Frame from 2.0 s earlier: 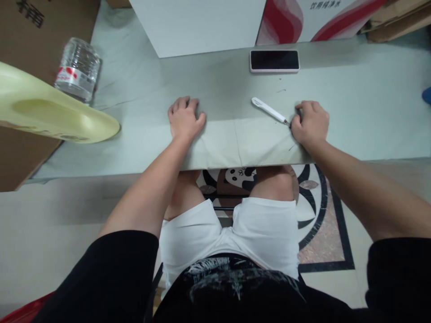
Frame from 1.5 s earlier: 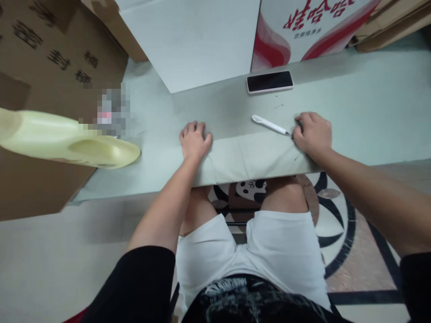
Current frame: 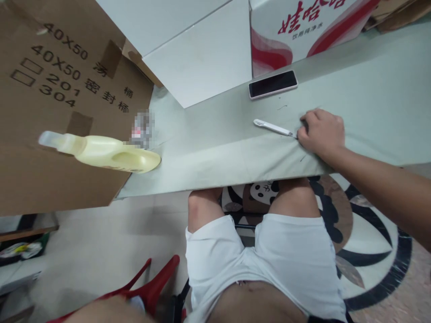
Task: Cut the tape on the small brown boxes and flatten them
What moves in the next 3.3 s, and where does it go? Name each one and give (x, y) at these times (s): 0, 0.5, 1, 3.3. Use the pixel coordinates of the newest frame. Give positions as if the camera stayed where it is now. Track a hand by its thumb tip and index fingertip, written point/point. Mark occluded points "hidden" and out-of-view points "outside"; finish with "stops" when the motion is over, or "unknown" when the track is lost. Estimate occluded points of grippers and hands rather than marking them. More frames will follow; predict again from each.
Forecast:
right hand: (300, 128)/(298, 123) (300, 128)/(298, 121) (298, 128)/(295, 125) (204, 179)/(197, 186)

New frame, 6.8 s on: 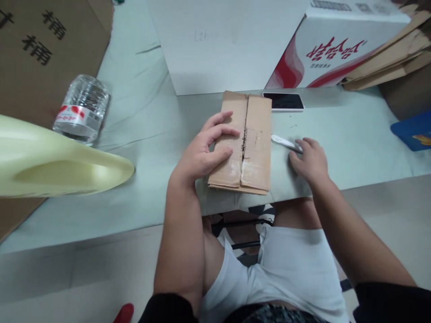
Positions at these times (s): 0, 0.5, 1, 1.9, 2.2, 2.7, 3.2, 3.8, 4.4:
small brown cardboard box: (242, 144) (257, 136) (256, 135) (256, 135) (257, 135) (258, 136) (254, 132) (255, 130) (255, 124)
white utility knife: (288, 144) (377, 135) (333, 209) (315, 203) (320, 207) (338, 225) (296, 163) (299, 167) hidden
left hand: (234, 150)/(239, 139) (245, 145)/(252, 134) (264, 157)/(255, 133) (263, 159)/(254, 135) (262, 158)/(253, 135) (260, 159)/(254, 135) (257, 146)/(244, 129) (255, 144)/(245, 126) (249, 143)/(244, 125)
right hand: (293, 151)/(293, 142) (330, 146)/(334, 145) (286, 179)/(289, 179) (280, 177)/(277, 178) (280, 180)/(279, 180) (289, 193)/(290, 199) (291, 168)/(293, 161) (271, 173)/(280, 147) (289, 149)/(295, 159)

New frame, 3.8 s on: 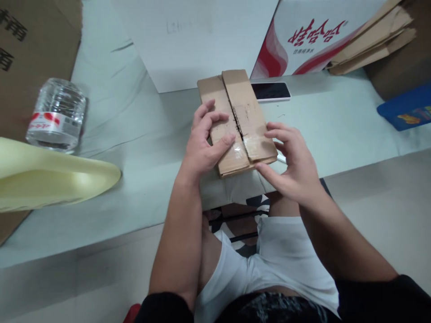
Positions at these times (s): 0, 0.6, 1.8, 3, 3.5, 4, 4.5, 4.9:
small brown cardboard box: (236, 123) (234, 116) (230, 107) (226, 106) (229, 108) (225, 110) (227, 110) (240, 121)
left hand: (237, 138)/(227, 120) (231, 137)/(226, 118) (227, 132)/(221, 117) (225, 131)/(219, 120) (228, 131)/(216, 108) (196, 124)/(191, 100) (182, 124)/(177, 105) (208, 138)/(213, 125)
right hand: (256, 165)/(261, 138) (269, 139)/(276, 149) (238, 155)/(245, 131) (248, 137)/(237, 123) (256, 138)/(267, 108) (269, 152)/(271, 139) (273, 152)/(283, 135) (267, 154)/(291, 129)

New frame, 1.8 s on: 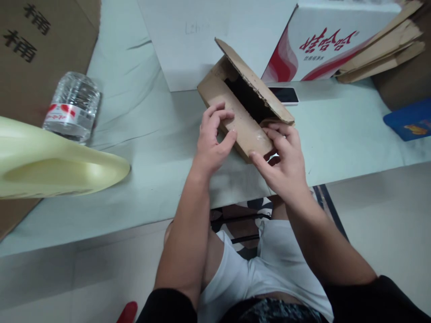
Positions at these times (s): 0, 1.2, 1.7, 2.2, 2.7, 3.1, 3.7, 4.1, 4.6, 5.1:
small brown cardboard box: (244, 108) (240, 105) (244, 107) (238, 110) (241, 110) (252, 121) (255, 122) (258, 126) (255, 161) (256, 139)
left hand: (239, 131)/(233, 117) (238, 130)/(231, 119) (241, 130)/(229, 108) (211, 122)/(206, 99) (197, 121)/(192, 103) (220, 137)/(225, 124) unknown
right hand: (249, 154)/(256, 131) (260, 137)/(250, 123) (269, 138)/(282, 110) (277, 153)/(279, 141) (283, 154)/(292, 138) (276, 155)/(300, 132) (278, 156)/(305, 136) (315, 147)/(303, 141) (328, 165)/(314, 161) (340, 164)/(318, 166)

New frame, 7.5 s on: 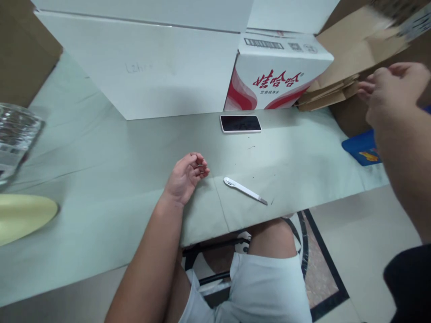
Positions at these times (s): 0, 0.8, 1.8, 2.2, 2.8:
left hand: (199, 157)/(200, 159) (95, 166)/(114, 168) (102, 159)/(121, 169) (91, 155)/(121, 169) (84, 153)/(121, 168)
right hand: (371, 68)/(376, 68) (202, 117)/(203, 118) (145, 186)/(141, 172) (148, 185)/(144, 171) (147, 186)/(144, 176)

